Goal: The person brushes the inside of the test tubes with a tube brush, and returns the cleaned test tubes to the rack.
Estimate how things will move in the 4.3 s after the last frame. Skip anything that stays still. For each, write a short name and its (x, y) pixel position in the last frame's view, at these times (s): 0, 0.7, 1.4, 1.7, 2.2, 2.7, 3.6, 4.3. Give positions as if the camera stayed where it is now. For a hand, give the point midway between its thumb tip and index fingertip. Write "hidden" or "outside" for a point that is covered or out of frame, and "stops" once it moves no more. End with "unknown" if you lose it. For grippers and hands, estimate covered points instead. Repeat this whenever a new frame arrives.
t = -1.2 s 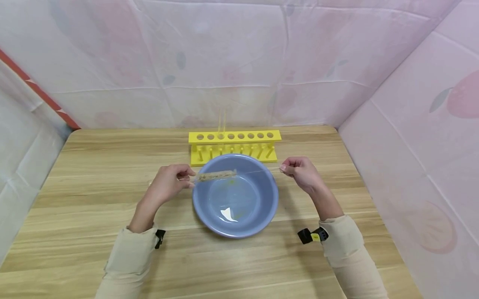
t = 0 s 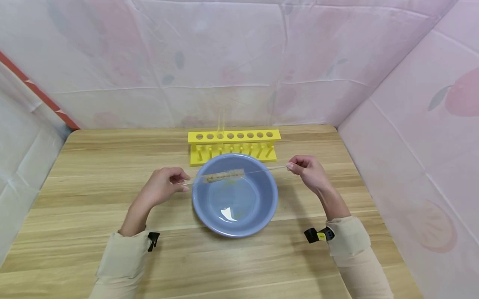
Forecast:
wire-handled tube brush: (246, 172) (252, 175) (265, 169) (261, 171) (257, 173) (248, 176) (238, 177) (222, 176)
clear glass test tube: (180, 184) (178, 183) (175, 182) (180, 181) (181, 182) (182, 183) (186, 183) (196, 179)
left hand: (193, 187) (191, 186) (183, 187) (187, 186) (189, 187) (194, 187) (196, 184) (208, 183)
right hand: (296, 168) (301, 173) (314, 167) (311, 169) (306, 170) (297, 171) (284, 172) (266, 174)

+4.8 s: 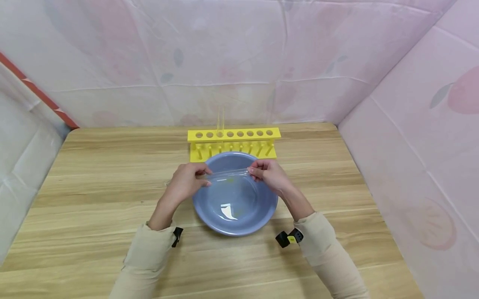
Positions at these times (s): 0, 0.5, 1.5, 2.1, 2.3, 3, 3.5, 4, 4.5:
wire-handled tube brush: (213, 176) (214, 176) (217, 175) (220, 175) (220, 175) (223, 174) (224, 175) stops
right hand: (256, 173) (257, 173) (264, 173) (265, 171) (266, 172) (269, 167) (270, 172) stops

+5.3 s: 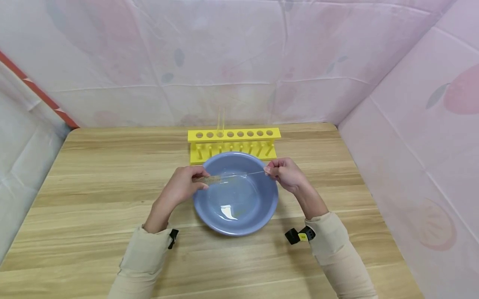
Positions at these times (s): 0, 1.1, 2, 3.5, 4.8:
wire-handled tube brush: (228, 176) (225, 176) (227, 177) (238, 172) (247, 174)
clear glass test tube: (207, 180) (206, 180) (206, 180) (198, 179) (188, 182)
left hand: (214, 185) (214, 184) (214, 185) (204, 183) (199, 185)
right hand: (274, 172) (269, 172) (274, 172) (286, 168) (296, 170)

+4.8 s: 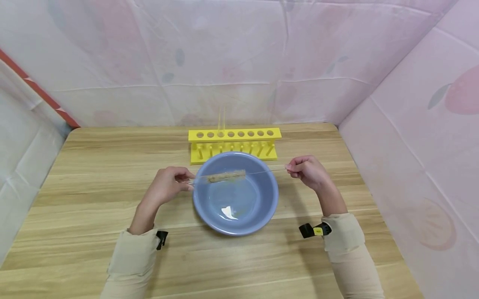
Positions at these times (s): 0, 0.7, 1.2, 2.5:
wire-handled tube brush: (248, 174) (253, 173) (267, 170) (264, 181)
clear glass test tube: (189, 182) (182, 183) (168, 173) (187, 117)
left hand: (200, 185) (192, 186) (173, 175) (195, 117)
right hand: (296, 170) (302, 171) (316, 171) (311, 179)

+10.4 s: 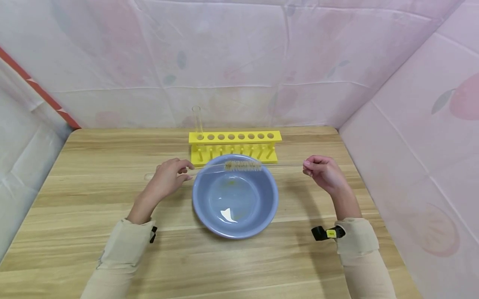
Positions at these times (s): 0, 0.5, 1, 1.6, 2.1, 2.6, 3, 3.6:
clear glass test tube: (185, 172) (185, 173) (186, 175) (187, 174) (189, 171) (189, 174) (191, 172) (195, 169)
right hand: (315, 166) (315, 166) (313, 167) (314, 169) (312, 167) (314, 168) (311, 167) (303, 165)

